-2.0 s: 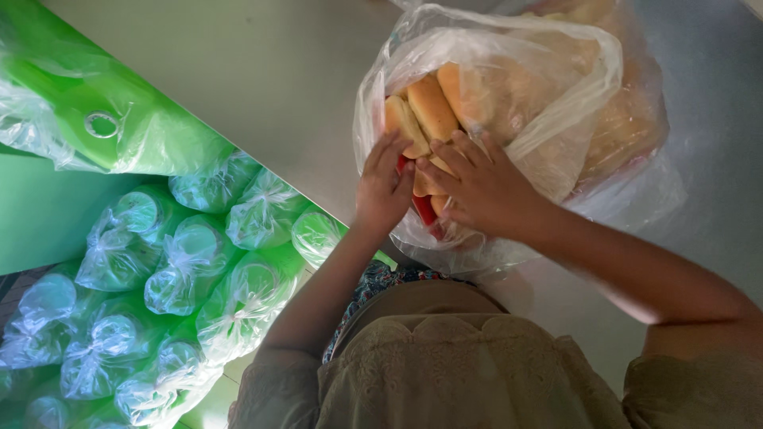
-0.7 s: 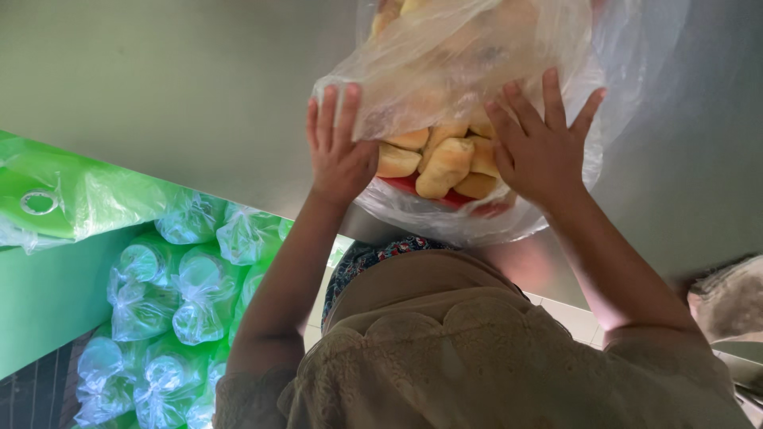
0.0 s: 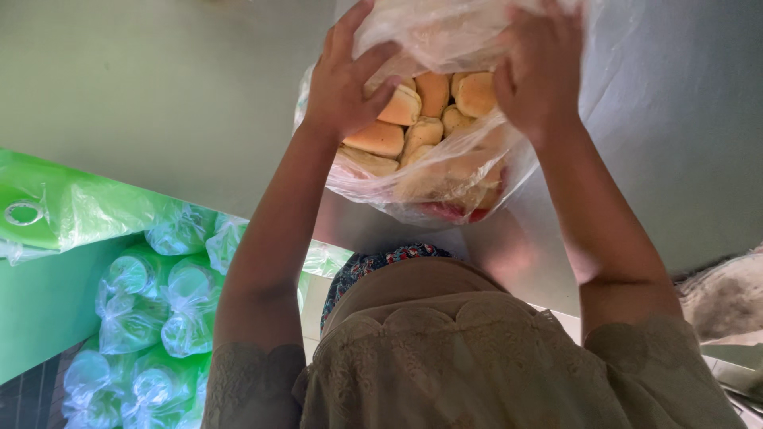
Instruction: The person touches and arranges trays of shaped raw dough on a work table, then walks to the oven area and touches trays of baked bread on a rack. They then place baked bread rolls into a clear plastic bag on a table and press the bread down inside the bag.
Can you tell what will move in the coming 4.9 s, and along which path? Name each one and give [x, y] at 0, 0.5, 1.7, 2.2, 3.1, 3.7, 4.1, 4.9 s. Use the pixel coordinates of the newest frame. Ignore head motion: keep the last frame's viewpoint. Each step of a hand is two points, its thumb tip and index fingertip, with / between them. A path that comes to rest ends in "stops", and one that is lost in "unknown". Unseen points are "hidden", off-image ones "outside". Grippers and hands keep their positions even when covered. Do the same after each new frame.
clear plastic bag: [441, 95] [441, 109] [429, 102] [428, 100] [447, 102] [447, 86] [447, 81] [442, 86]
left hand: [393, 82]/[394, 41] [393, 31]/[388, 21] [355, 23]/outside [352, 19]/outside [380, 153]/[385, 118] [416, 179]/[417, 141] [414, 184]/[410, 163] [404, 168]/[391, 113]
right hand: [507, 70]/[506, 49] [507, 60]/[508, 29] [540, 41]/[530, 20] [467, 88]/[454, 53] [428, 234]/[415, 192] [452, 190]/[448, 147] [473, 180]/[472, 134] [447, 170]/[468, 119]

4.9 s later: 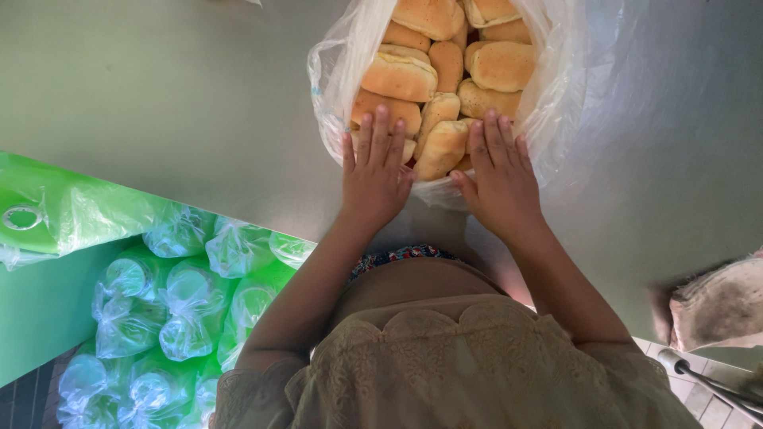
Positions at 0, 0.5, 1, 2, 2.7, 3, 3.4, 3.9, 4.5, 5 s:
clear plastic bag: [451, 93] [448, 95] [448, 95] [450, 91] [452, 89] [452, 91] [463, 91] [470, 92] [458, 93] [457, 97]
left hand: [412, 174]/[399, 120] [403, 173]/[393, 122] [406, 171]/[392, 119] outside outside outside [403, 32]/outside [354, 69]/[342, 30] [413, 160]/[409, 115] [401, 195]/[399, 193]

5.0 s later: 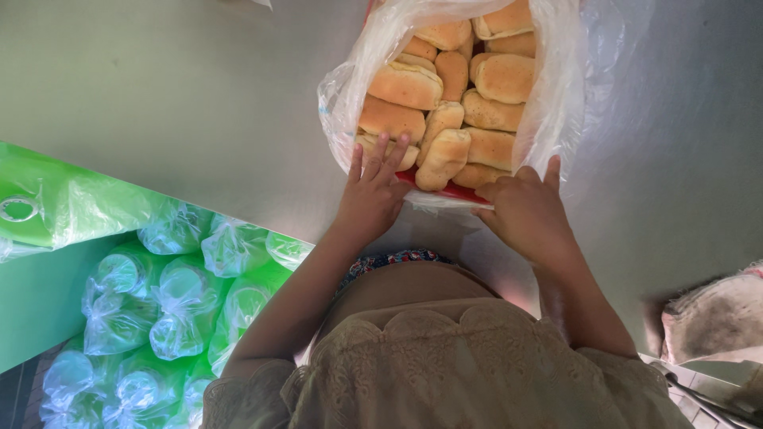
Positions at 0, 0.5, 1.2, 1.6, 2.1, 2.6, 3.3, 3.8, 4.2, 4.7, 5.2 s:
clear plastic bag: [459, 98] [460, 99] [473, 103] [473, 98] [470, 95] [469, 107] [466, 95] [475, 94] [467, 90] [454, 85] [461, 72]
left hand: [401, 194]/[400, 193] [399, 196]/[396, 194] [389, 156]/[372, 122] [366, 129]/[323, 82] [359, 117]/[314, 71] [350, 119]/[351, 114] [357, 119]/[328, 96] [367, 127]/[359, 99] [346, 118]/[339, 102] [309, 109]/[305, 96] [393, 113]/[393, 80]
right hand: [477, 216]/[483, 195] [478, 208]/[487, 185] [523, 156]/[550, 111] [529, 141]/[580, 84] [523, 131]/[581, 70] [556, 142]/[599, 91] [561, 127]/[592, 87] [556, 127]/[600, 82] [555, 127]/[596, 77] [574, 120]/[597, 76] [543, 101]/[559, 61]

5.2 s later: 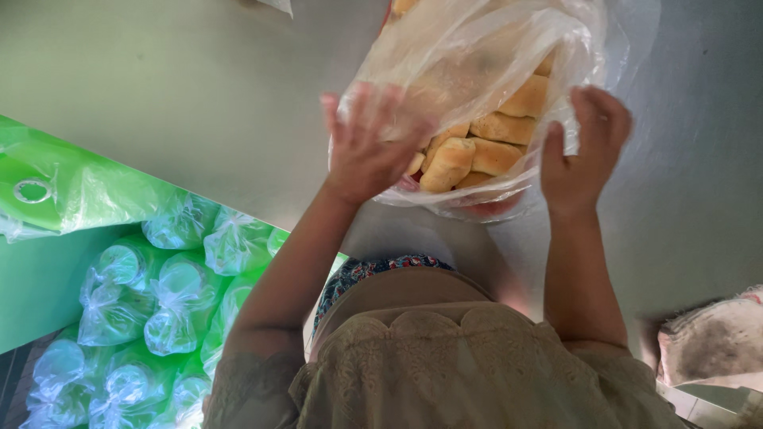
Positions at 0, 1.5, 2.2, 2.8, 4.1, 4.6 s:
clear plastic bag: [477, 95] [461, 3] outside [365, 30] [349, 42] [336, 30]
red tray of bread rolls: [465, 95] [465, 95] [435, 24] [394, 58] [362, 56] [362, 56]
left hand: [412, 129]/[416, 100] outside outside [249, 46]/outside [321, 124]/[318, 68] [312, 110]/[312, 51]
right hand: [551, 125]/[567, 90] [548, 74]/[564, 14] [516, 19]/outside [473, 76]/outside [335, 155]/[331, 81] [327, 103]/[328, 37]

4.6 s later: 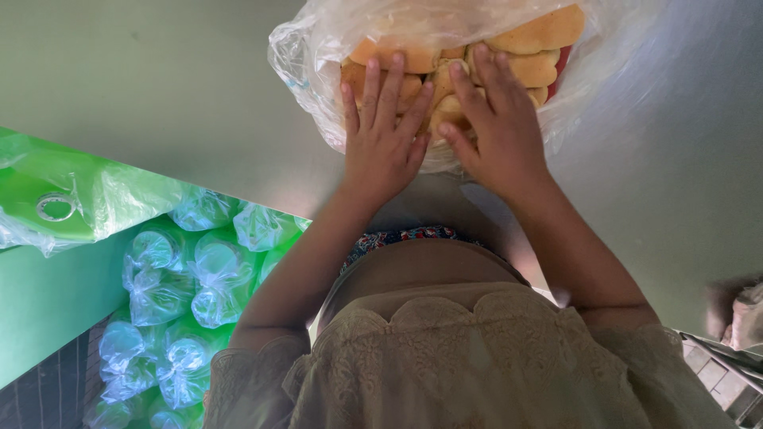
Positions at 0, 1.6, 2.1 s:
clear plastic bag: [453, 62] [437, 70] [442, 62]
right hand: [442, 127]/[449, 72] outside [483, 77]/[526, 5]

